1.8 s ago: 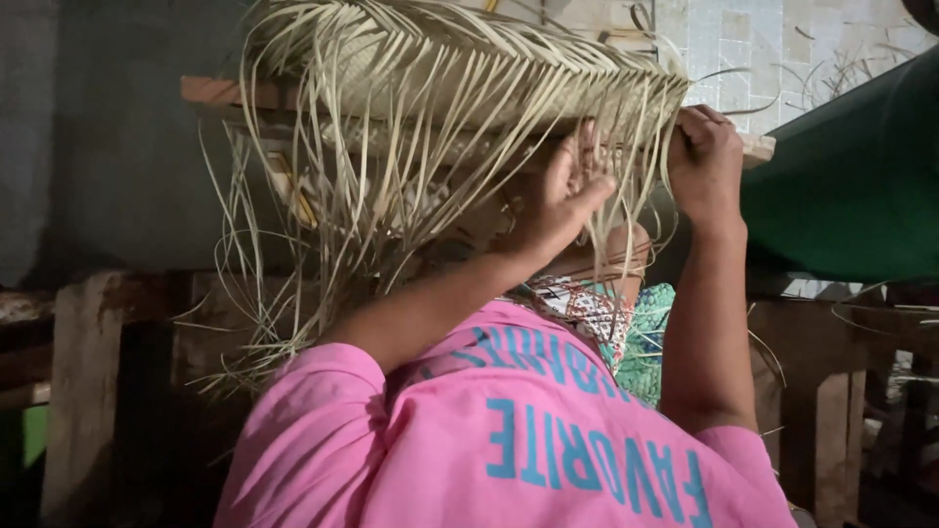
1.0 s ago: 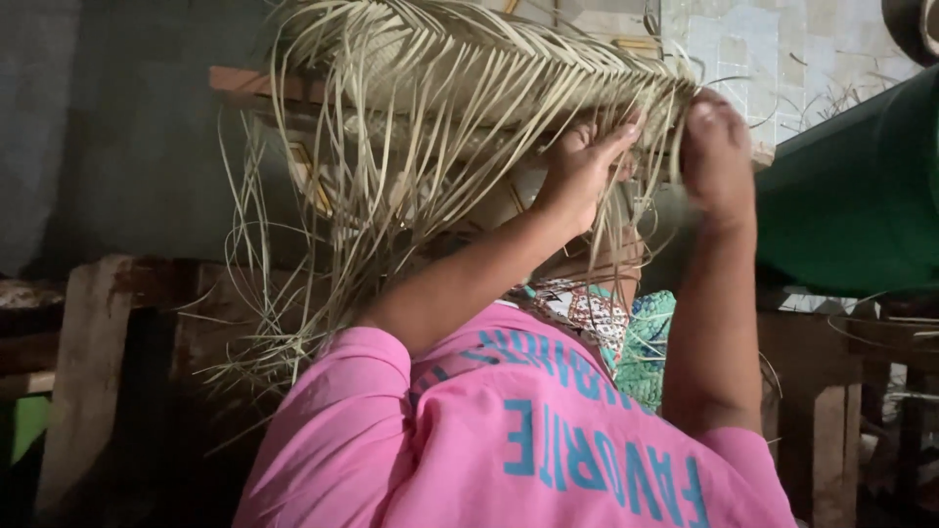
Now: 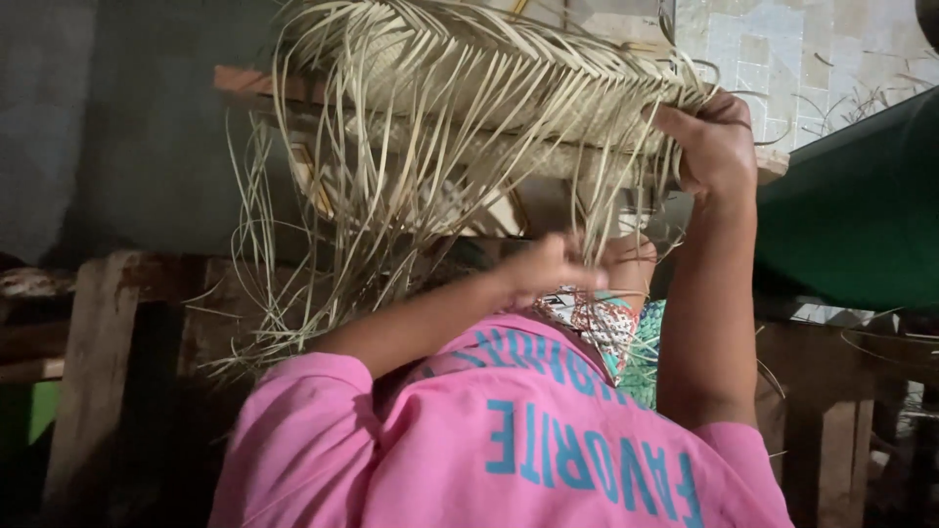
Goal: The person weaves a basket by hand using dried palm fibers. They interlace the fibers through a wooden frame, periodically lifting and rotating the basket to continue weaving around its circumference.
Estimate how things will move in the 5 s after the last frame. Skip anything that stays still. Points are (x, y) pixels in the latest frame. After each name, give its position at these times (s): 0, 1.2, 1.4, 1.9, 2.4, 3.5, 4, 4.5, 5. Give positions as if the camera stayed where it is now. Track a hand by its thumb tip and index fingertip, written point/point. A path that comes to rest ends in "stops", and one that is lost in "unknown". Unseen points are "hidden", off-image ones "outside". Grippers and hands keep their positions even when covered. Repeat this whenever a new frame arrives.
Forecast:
partly woven palm fiber basket: (487, 76) (487, 84) (490, 80) (493, 78) (492, 79) (498, 80) (513, 78) (525, 85) (511, 85)
left hand: (605, 286)/(602, 267) (550, 287)/(589, 266) (641, 213)/(668, 197) (660, 172)/(660, 125) (659, 171)/(661, 153) (632, 189)/(646, 114) (622, 276)/(633, 144) (447, 453)/(515, 345) (697, 233)/(681, 252)
right hand: (654, 111)/(691, 136) (672, 136)/(695, 129) (663, 169)/(690, 151) (714, 145)/(716, 154) (710, 180)/(690, 177) (664, 142)/(663, 138) (667, 143)/(677, 131) (705, 133)/(728, 147) (688, 131)/(744, 136)

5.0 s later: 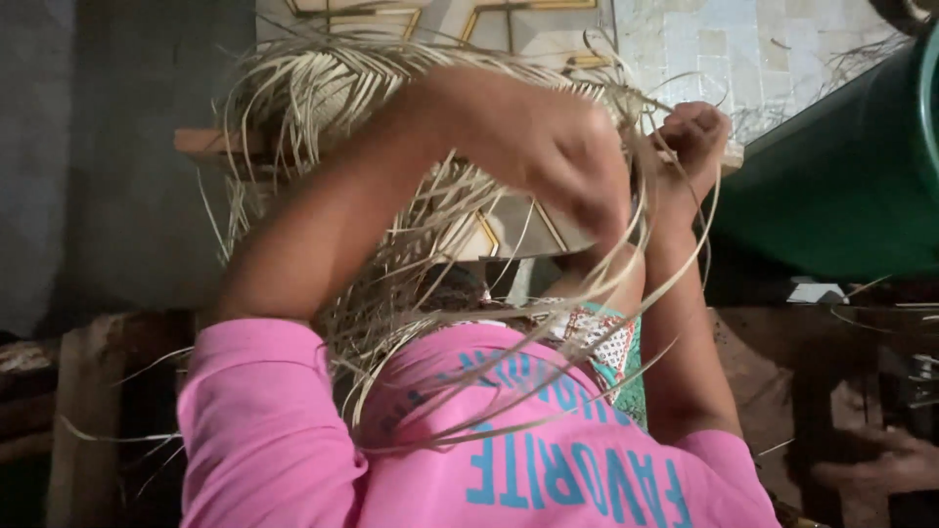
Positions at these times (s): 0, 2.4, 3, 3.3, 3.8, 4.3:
left hand: (614, 236)/(613, 254) (600, 122)/(619, 77) (623, 77)/(618, 79) (592, 72)/(584, 79) (564, 73)/(558, 93) (583, 70)/(588, 77)
right hand: (631, 128)/(682, 128) (730, 186)/(725, 162) (630, 139)/(629, 126) (635, 131)/(632, 125) (644, 131)/(644, 110) (644, 131)/(645, 114)

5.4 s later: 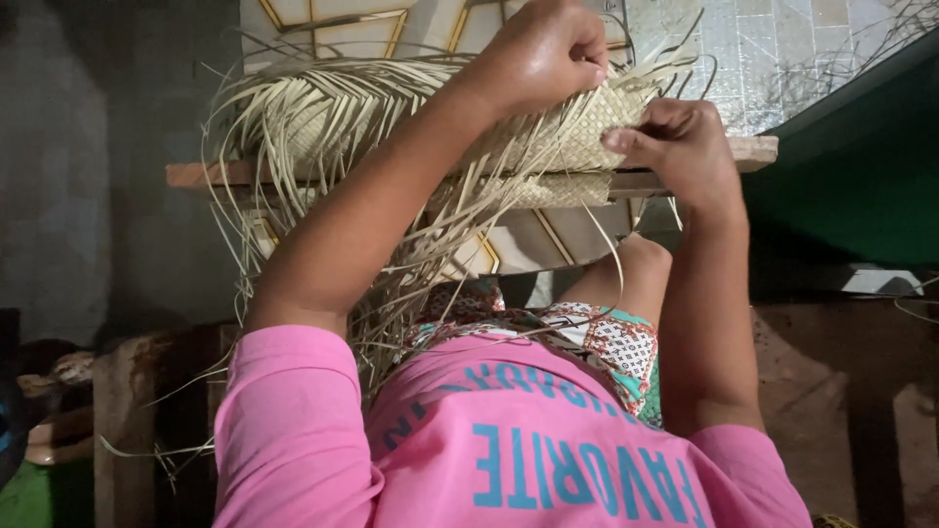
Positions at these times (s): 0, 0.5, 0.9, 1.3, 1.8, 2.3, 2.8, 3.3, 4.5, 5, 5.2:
left hand: (592, 70)/(590, 79) (598, 74)/(592, 74) (595, 75)/(587, 71) (591, 72)/(573, 84) (592, 71)/(598, 75) (554, 66)/(565, 86) (575, 67)/(578, 74) (551, 61)/(566, 74) (558, 66)/(567, 75) (554, 58)/(583, 64) (566, 69)/(579, 75)
right hand: (606, 135)/(653, 156) (617, 119)/(667, 150) (624, 123)/(664, 151) (647, 153)/(641, 133) (628, 139)/(638, 143) (646, 113)/(639, 138) (627, 110)/(630, 124) (623, 118)/(630, 121) (641, 124)/(638, 127) stops

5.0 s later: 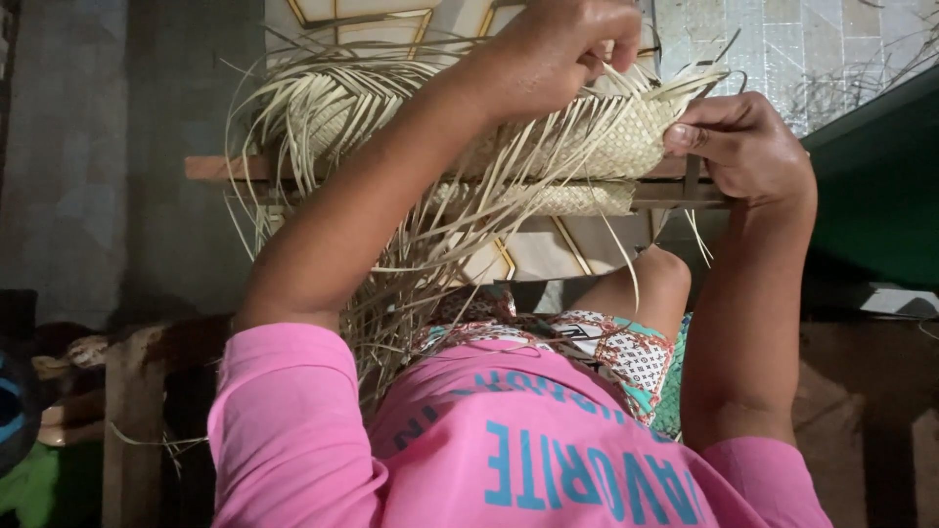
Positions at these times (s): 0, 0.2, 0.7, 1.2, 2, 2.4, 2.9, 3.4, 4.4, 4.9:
left hand: (585, 64)/(616, 71) (597, 75)/(609, 82) (573, 73)/(604, 87) (611, 89)/(604, 82) (624, 83)/(617, 87) (623, 84)/(619, 81) (629, 79)/(629, 85) (579, 71)/(587, 97) (577, 63)/(600, 90) (575, 63)/(601, 90)

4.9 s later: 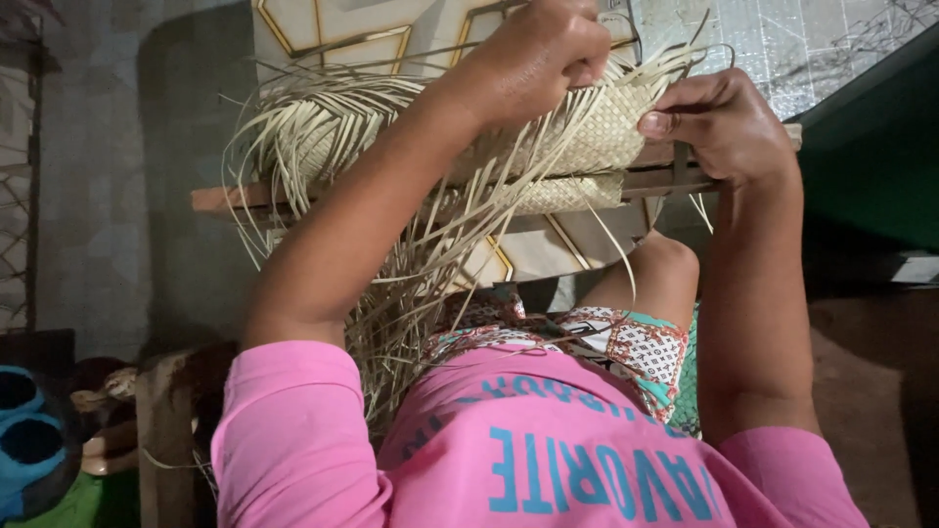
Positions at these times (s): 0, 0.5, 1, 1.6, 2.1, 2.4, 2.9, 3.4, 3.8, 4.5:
left hand: (547, 63)/(575, 87) (576, 68)/(577, 86) (573, 64)/(588, 89) (577, 58)/(589, 80) (552, 78)/(551, 100) (582, 90)/(576, 91) (540, 71)/(574, 86) (538, 63)/(574, 85) (547, 66)/(580, 83) (525, 64)/(567, 86)
right hand: (645, 124)/(647, 116) (655, 122)/(653, 117) (649, 124)/(654, 116) (647, 126)/(654, 116) (650, 129)/(652, 123) (647, 126)/(652, 122) (642, 129)/(648, 132) (647, 129)/(651, 125) (646, 134)/(653, 130) (648, 137)/(654, 136)

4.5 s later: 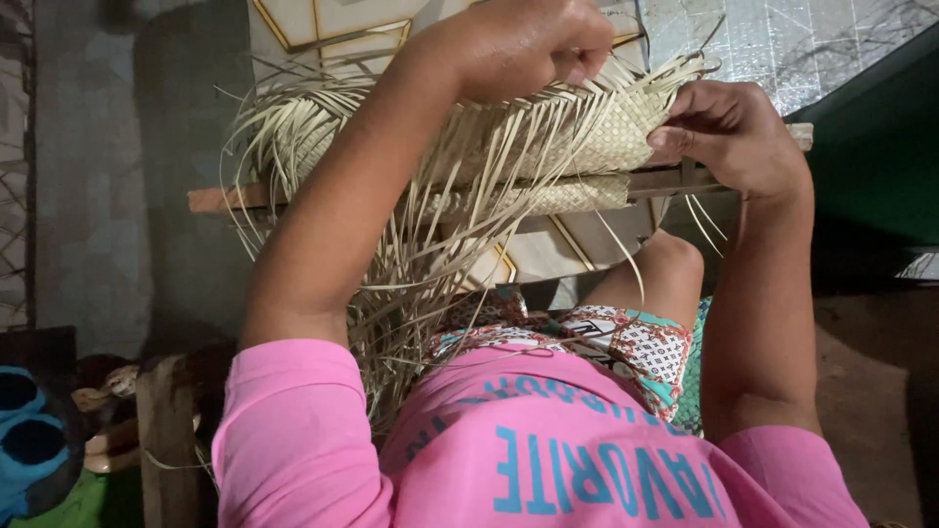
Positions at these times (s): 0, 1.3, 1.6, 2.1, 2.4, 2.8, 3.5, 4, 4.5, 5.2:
left hand: (530, 64)/(572, 86) (537, 69)/(572, 86) (530, 60)/(549, 77) (556, 77)/(543, 71) (546, 42)/(524, 64) (533, 60)/(553, 81) (557, 78)/(562, 100) (546, 68)/(562, 89) (546, 69)/(570, 84) (525, 68)/(549, 93)
right hand: (655, 138)/(661, 137) (655, 141)/(656, 133) (656, 131)/(657, 125) (659, 131)/(656, 125) (662, 133)/(659, 125) (659, 136)/(659, 131) (658, 134)/(657, 136) (645, 158)/(658, 149) (646, 132)/(663, 145) (651, 132)/(652, 134)

